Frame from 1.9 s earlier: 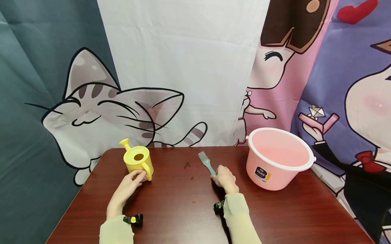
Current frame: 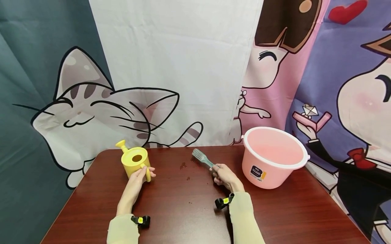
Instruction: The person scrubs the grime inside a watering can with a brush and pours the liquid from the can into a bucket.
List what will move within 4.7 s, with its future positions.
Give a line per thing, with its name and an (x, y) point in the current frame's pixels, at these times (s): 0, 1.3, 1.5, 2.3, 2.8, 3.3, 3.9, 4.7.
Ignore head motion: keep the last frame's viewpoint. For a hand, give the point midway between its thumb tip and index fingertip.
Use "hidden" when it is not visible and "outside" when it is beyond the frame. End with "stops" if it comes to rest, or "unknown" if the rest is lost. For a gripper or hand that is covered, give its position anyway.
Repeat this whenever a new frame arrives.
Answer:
yellow watering can: (136, 163) (159, 159) (164, 160) (174, 160) (179, 161) stops
gray-green scrub brush: (206, 161) (197, 151) (195, 154) (193, 158) (191, 162) (190, 163) (192, 166) (195, 164)
left hand: (149, 171) (165, 174) (170, 176) (177, 179) (181, 181) stops
right hand: (211, 170) (208, 154) (206, 155) (204, 159) (195, 162) (192, 164) (195, 167) (200, 165)

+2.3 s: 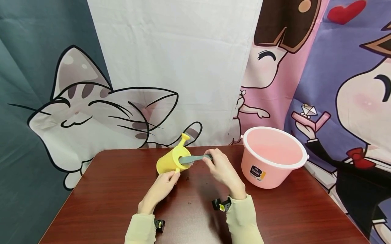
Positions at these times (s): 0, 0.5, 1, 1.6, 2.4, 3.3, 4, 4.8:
gray-green scrub brush: (192, 159) (190, 162) (190, 163) (192, 166) stops
left hand: (176, 180) (180, 182) stops
right hand: (203, 159) (194, 162) (191, 164) (194, 167) (200, 165) (194, 168) (197, 168) (199, 168)

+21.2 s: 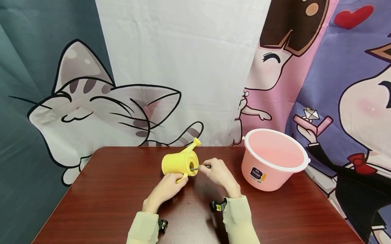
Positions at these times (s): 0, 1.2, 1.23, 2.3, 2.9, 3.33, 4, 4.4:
right hand: (199, 171) (191, 170) (191, 170) (195, 170) (191, 171) (197, 168) (194, 170) (191, 171)

